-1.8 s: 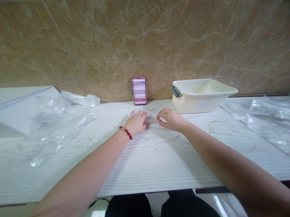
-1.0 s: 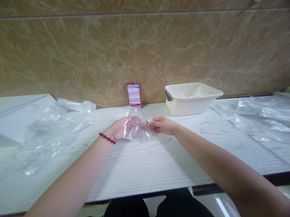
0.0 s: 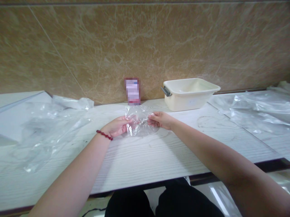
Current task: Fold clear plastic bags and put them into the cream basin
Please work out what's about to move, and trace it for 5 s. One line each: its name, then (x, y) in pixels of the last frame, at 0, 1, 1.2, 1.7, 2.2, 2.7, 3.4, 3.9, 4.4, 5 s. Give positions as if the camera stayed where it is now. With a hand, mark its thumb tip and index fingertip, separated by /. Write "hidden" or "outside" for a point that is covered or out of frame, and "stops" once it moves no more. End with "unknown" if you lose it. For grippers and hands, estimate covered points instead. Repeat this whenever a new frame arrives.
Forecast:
clear plastic bag: (140, 121) (143, 123) (143, 122) (141, 121) (142, 117) (140, 117) (141, 117) (140, 114) (141, 114) (142, 117)
left hand: (133, 121)/(137, 117) (131, 120)/(133, 116) (128, 115)/(132, 114) (135, 118)/(137, 114) (135, 117)/(137, 112) (135, 118)/(136, 111) (137, 121)/(137, 111) (136, 120)/(135, 109) (137, 120)/(136, 110) (138, 122)/(138, 112)
right hand: (149, 117)/(150, 118) (151, 115)/(153, 115) (152, 114)/(154, 114) (152, 115)/(155, 115) (152, 112)/(154, 111) (149, 115)/(148, 116) (149, 117)/(149, 118) (149, 115)/(152, 118) (149, 118)/(154, 115) (153, 117)/(154, 112)

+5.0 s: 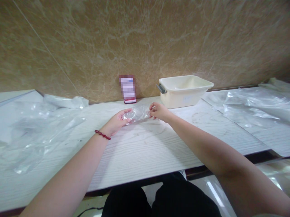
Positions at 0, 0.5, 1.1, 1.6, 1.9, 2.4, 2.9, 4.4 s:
clear plastic bag: (138, 114) (142, 119) (139, 121) (137, 122) (139, 123) (139, 122) (142, 119) (138, 116)
left hand: (133, 120)/(133, 110) (134, 125)/(135, 116) (138, 127)/(140, 117) (132, 117)/(134, 113) (138, 124)/(139, 116) (138, 126)/(135, 118) (138, 126)/(133, 118) (135, 114)/(141, 109)
right hand: (149, 114)/(150, 110) (151, 114)/(152, 112) (137, 126)/(136, 118) (138, 127)/(137, 118) (140, 125)/(138, 118) (143, 122)/(141, 115) (149, 113)/(148, 111) (143, 113)/(145, 114)

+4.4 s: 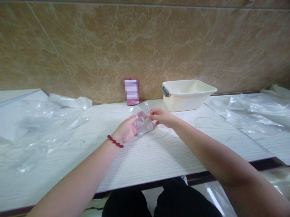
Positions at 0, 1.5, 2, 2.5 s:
clear plastic bag: (142, 119) (188, 90) hidden hidden
right hand: (147, 116)/(149, 117) (191, 94)/(192, 93) unknown

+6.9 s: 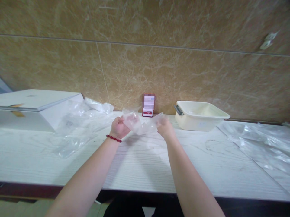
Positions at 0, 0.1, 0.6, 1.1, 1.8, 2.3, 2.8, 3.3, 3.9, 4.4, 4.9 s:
clear plastic bag: (143, 124) (142, 124) (141, 127) (143, 129) (147, 133) (148, 123) (149, 107) (149, 135) (148, 141) (148, 141) (144, 139)
left hand: (124, 119)/(130, 115) (125, 119)/(129, 116) (136, 119)/(133, 120) (132, 118)/(130, 116) (134, 120)/(134, 110) (133, 110)/(130, 106) (133, 96)/(131, 92) (139, 147)/(139, 147) (135, 153)/(138, 152) (144, 141)/(144, 130) (128, 133)/(126, 133)
right hand: (157, 121)/(159, 119) (162, 118)/(164, 114) (153, 118)/(154, 121) (155, 115)/(155, 118) (156, 119)/(152, 115) (155, 109)/(152, 109) (161, 101)/(159, 98) (163, 140)/(155, 138) (164, 147)/(157, 144) (148, 141)/(148, 130) (147, 134)/(143, 134)

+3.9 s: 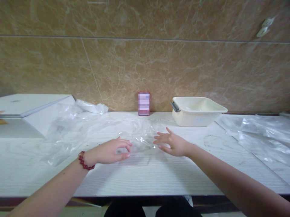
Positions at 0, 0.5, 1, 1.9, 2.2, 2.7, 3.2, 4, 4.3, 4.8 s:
left hand: (129, 155)/(132, 153) (140, 141)/(139, 130) (122, 133)/(121, 134) (132, 131)/(131, 133) (129, 135)/(131, 134) (129, 141)/(131, 136) (130, 144)/(133, 135) unknown
right hand: (160, 147)/(152, 144) (144, 141)/(144, 129) (142, 134)/(138, 134) (138, 138)/(133, 133) (140, 139)/(137, 139) (142, 139)/(137, 137) (144, 139)/(140, 139) (149, 135)/(145, 138) (161, 127)/(159, 125) (163, 127)/(163, 126)

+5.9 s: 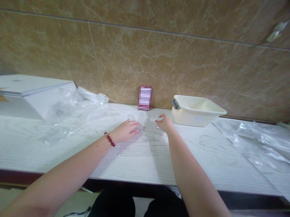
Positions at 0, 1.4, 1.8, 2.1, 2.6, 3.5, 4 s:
clear plastic bag: (144, 133) (146, 131) (146, 131) (146, 132) (142, 131) (138, 132) (142, 122)
left hand: (139, 132)/(142, 127) (143, 123)/(144, 121) (141, 123)/(143, 121) (142, 127)/(143, 127) (136, 123)/(141, 121) (133, 118)/(139, 127) (134, 124)/(136, 122)
right hand: (157, 121)/(159, 118) (155, 129)/(153, 126) (155, 132)/(152, 126) (156, 133)/(152, 127) (155, 133)/(149, 132) (154, 139)/(151, 138) (152, 115)/(152, 116)

